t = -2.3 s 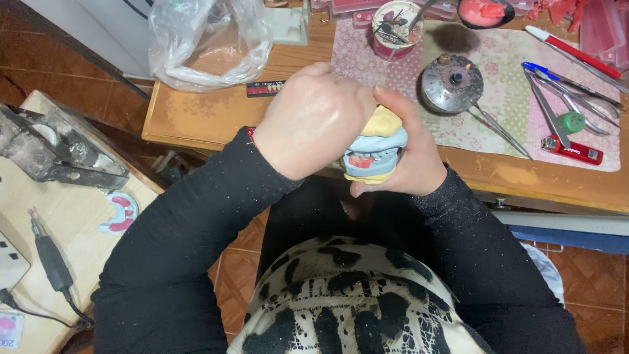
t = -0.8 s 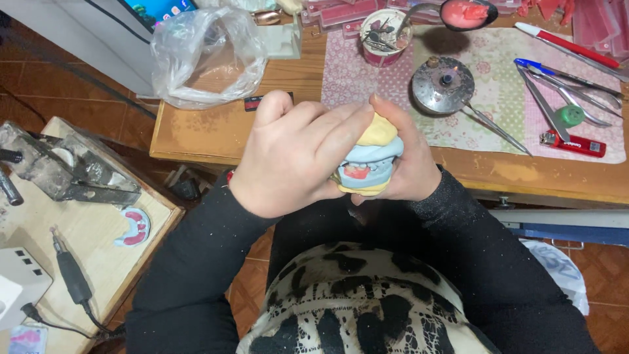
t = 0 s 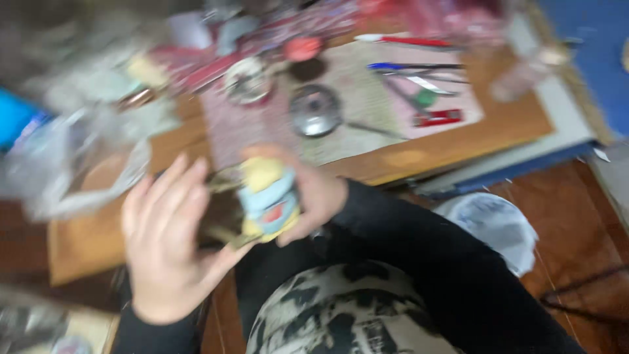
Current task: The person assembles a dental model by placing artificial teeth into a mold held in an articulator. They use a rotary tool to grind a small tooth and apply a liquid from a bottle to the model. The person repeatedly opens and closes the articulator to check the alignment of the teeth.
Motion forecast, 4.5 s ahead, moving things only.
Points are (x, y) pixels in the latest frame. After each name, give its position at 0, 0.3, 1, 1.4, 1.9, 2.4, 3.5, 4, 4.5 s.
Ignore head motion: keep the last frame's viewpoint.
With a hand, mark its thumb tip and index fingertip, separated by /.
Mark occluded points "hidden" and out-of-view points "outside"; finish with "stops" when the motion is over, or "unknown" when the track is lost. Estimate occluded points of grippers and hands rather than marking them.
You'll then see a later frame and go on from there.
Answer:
articulator with blue and yellow dental casts: (259, 200) (236, 189) (216, 168) (209, 178) (213, 177) (216, 179) (224, 179) (217, 196) (230, 201)
translucent plastic bottle with nozzle: (526, 75) (526, 75) (423, 116) (291, 204) (293, 204) (297, 198) (309, 199) (509, 68) hidden
left hand: (259, 244)/(211, 186) (252, 223)/(197, 215) (211, 198)/(175, 213) (208, 204)/(168, 223) (209, 206)/(169, 225) (215, 205)/(160, 235) (228, 212)/(170, 234) (226, 236)/(166, 238) (234, 236)/(160, 243)
right hand: (284, 244)/(256, 151) (393, 155)/(431, 120) (399, 137)/(429, 102) (285, 235)/(283, 178) (288, 225)/(292, 174) (292, 223)/(295, 174) (302, 225)/(309, 173) (477, 84)/(499, 62) (441, 119)/(457, 100)

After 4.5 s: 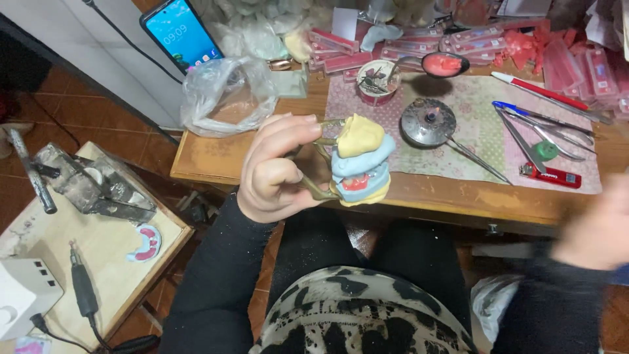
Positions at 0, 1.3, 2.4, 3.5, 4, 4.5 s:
articulator with blue and yellow dental casts: (354, 160) (345, 145) (341, 160) (328, 130) (318, 130) (318, 132)
left hand: (340, 192)/(295, 168) (338, 161)/(323, 108) (326, 139)/(345, 115) (328, 112)/(327, 86) (299, 125)/(278, 85) (331, 176)/(329, 164)
right hand: (568, 175)/(596, 161) (330, 195)/(365, 127) (339, 207)/(356, 139) (346, 184)/(349, 130) stops

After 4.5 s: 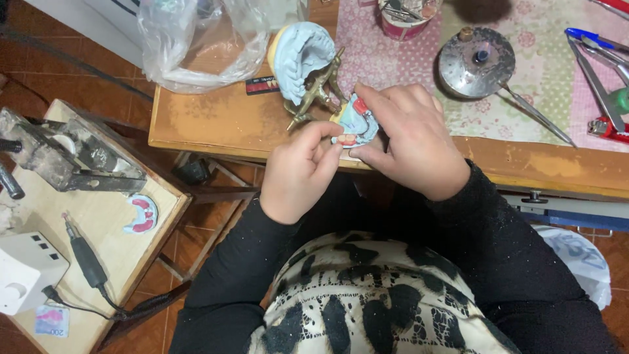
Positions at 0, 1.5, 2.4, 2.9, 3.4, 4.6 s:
articulator with blue and yellow dental casts: (320, 90) (321, 91) (313, 90) (333, 70) (331, 82) (372, 79)
thin metal wax spatula: (539, 116) (539, 116) (539, 116) (543, 109) (547, 110) (568, 73)
left hand: (339, 147)/(337, 131) (333, 149)/(336, 133) (305, 93)/(308, 80) (312, 59)/(334, 43) (325, 64)/(297, 31) (386, 65)/(364, 12)
right hand: (356, 151)/(359, 89) (354, 153)/(361, 88) (451, 129)/(468, 100) (548, 124)/(556, 126) (554, 124)/(558, 117) (557, 66)/(549, 53)

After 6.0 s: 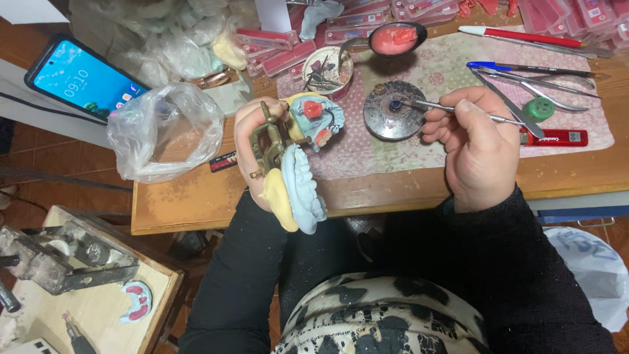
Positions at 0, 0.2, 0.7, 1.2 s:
articulator with blue and yellow dental casts: (292, 157) (291, 155) (278, 140) (263, 132)
left hand: (298, 136)/(275, 112) (296, 136)/(276, 110) (271, 134)/(263, 100) (265, 140)/(258, 93)

